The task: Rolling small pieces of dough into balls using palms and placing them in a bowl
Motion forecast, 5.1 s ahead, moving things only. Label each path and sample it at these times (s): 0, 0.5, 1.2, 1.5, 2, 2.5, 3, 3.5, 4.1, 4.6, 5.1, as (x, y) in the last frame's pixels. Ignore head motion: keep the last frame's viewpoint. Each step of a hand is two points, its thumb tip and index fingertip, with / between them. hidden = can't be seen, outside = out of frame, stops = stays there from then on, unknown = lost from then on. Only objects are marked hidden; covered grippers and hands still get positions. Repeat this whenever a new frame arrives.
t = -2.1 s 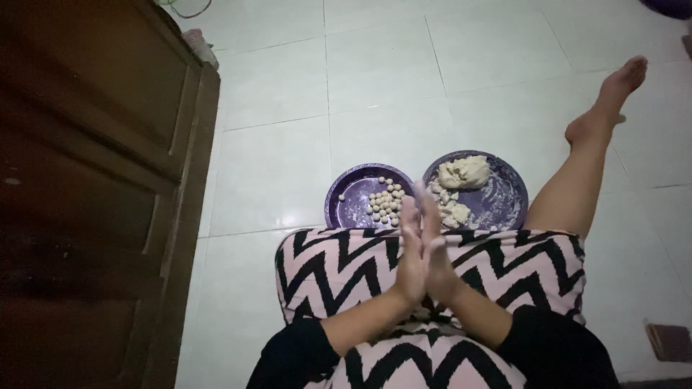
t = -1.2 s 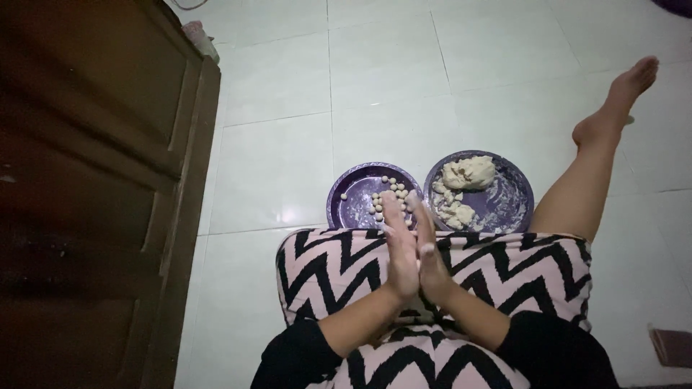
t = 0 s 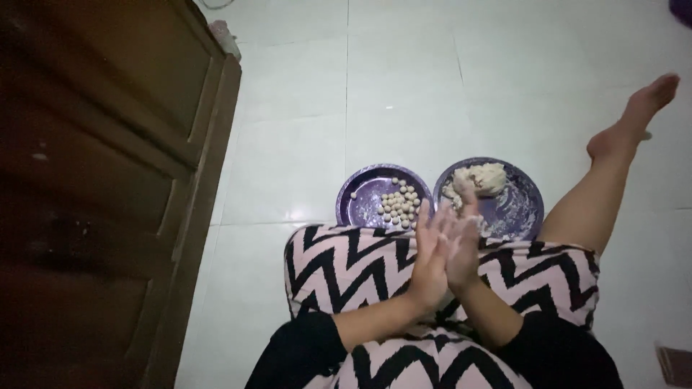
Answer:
left hand: (442, 240)/(420, 207) (425, 246)/(417, 198) (420, 232)/(414, 203) (421, 228)/(417, 198) (399, 223)/(405, 196) (426, 235)/(397, 197) (421, 230)/(416, 191) (405, 242)/(415, 203) (415, 235)/(430, 188) (413, 242)/(417, 191) (416, 255)/(421, 207)
right hand: (481, 219)/(463, 180) (471, 225)/(449, 184) (465, 244)/(447, 187) (444, 243)/(428, 200) (441, 248)/(429, 200) (429, 238)/(429, 193) (452, 240)/(452, 193) (445, 238)/(447, 195) (479, 239)/(465, 179) (488, 243)/(469, 181) (451, 255)/(450, 196)

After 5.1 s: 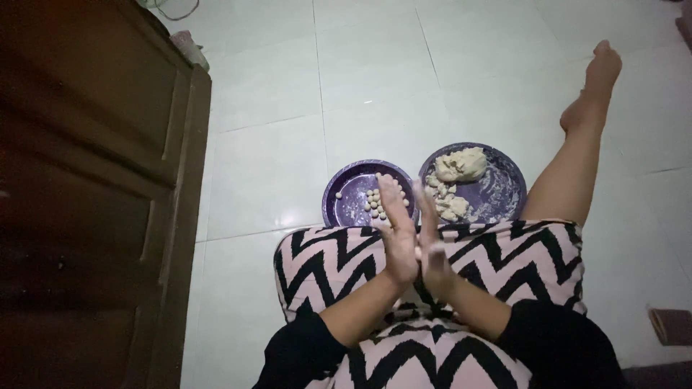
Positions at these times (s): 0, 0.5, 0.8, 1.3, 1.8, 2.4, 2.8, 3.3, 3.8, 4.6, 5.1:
small dough ball: (418, 253) (431, 244) (425, 232) (435, 242) (435, 244) (434, 248) (427, 252) (419, 254) (427, 252) (418, 253) (413, 254)
left hand: (399, 244)/(400, 196) (386, 234)/(394, 179) (374, 213)/(387, 159) (399, 225)/(408, 180) (398, 226)/(403, 182) (400, 231)/(406, 183) (384, 229)/(389, 193) (391, 227)/(395, 192) (387, 232)/(389, 199) (392, 232)/(393, 197) (391, 236)/(390, 200)
right hand: (432, 240)/(427, 182) (473, 212)/(441, 152) (472, 206)/(443, 153) (445, 186)/(445, 157) (454, 226)/(429, 171) (467, 213)/(448, 157) (458, 227)/(436, 167) (439, 233)/(418, 186) (452, 225)/(427, 173) (442, 229)/(420, 178) (432, 238)/(409, 188)

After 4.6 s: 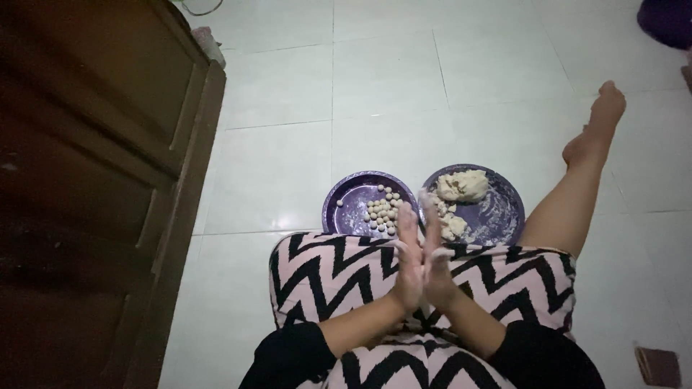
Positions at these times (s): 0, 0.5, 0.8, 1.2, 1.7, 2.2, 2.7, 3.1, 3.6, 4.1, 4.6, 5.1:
left hand: (394, 245)/(397, 210) (393, 249)/(394, 213) (386, 242)/(389, 204) (385, 244)/(388, 208) (394, 255)/(395, 217) (394, 246)/(394, 207) (390, 237)/(390, 198) (389, 240)/(388, 197) (392, 243)/(393, 201) (414, 247)/(409, 208) (391, 245)/(396, 207) (393, 244)/(397, 204)
right hand: (446, 246)/(427, 194) (435, 255)/(415, 204) (447, 245)/(431, 193) (430, 255)/(412, 203) (445, 246)/(428, 195) (446, 249)/(429, 198) (431, 249)/(418, 204) (427, 250)/(414, 206) (445, 244)/(431, 198) (456, 235)/(436, 188) (441, 252)/(419, 200) (434, 248)/(415, 207)

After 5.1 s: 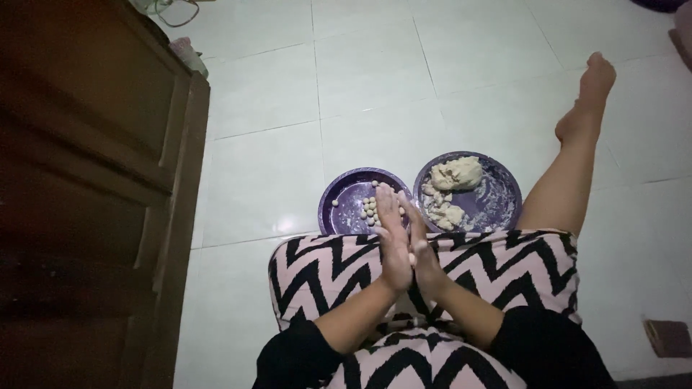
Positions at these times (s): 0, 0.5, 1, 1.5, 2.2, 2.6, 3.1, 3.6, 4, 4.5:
small dough ball: (412, 259) (423, 252) hidden hidden hidden (374, 212) hidden hidden hidden hidden
left hand: (388, 239)/(389, 197) (387, 227)/(394, 187) (391, 206)/(392, 179) (406, 206)/(390, 173) (397, 201)/(396, 184) (367, 204)/(374, 204) (411, 225)/(390, 212) (450, 223)/(450, 226) (447, 221)/(445, 213) (443, 204)/(428, 189)
right hand: (429, 239)/(408, 198) (437, 209)/(417, 174) (430, 202)/(416, 174) (400, 214)/(391, 189) (394, 197)/(386, 193) (380, 203)/(375, 203) (441, 219)/(442, 205) (457, 235)/(457, 219) (454, 221)/(458, 215) (464, 208)/(461, 209)

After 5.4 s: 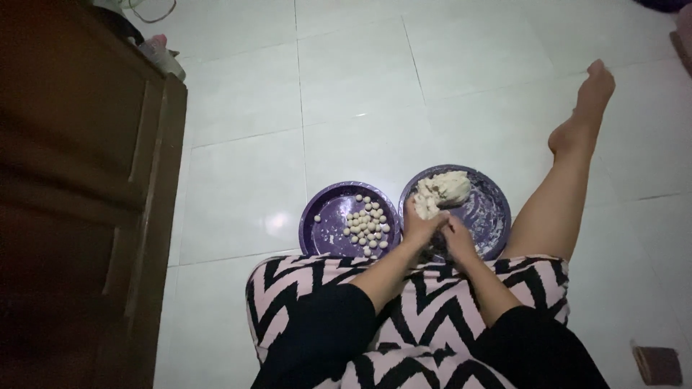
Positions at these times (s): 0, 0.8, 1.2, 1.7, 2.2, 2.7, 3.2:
palm-sized lump of dough: (426, 206) (441, 219) (441, 222) (438, 223) (440, 223) (445, 217) (440, 228)
left hand: (451, 217)/(422, 199) (454, 236)/(448, 210) (444, 237)/(437, 200) (444, 201)/(446, 204) (440, 201)/(441, 211) (445, 204)/(432, 202) (432, 205)/(434, 224)
right hand: (439, 222)/(439, 214) (435, 214)/(438, 203) (428, 214)/(440, 222) (451, 214)/(445, 216) (436, 228)/(441, 208) (458, 215)/(450, 217) (445, 216)/(446, 222)

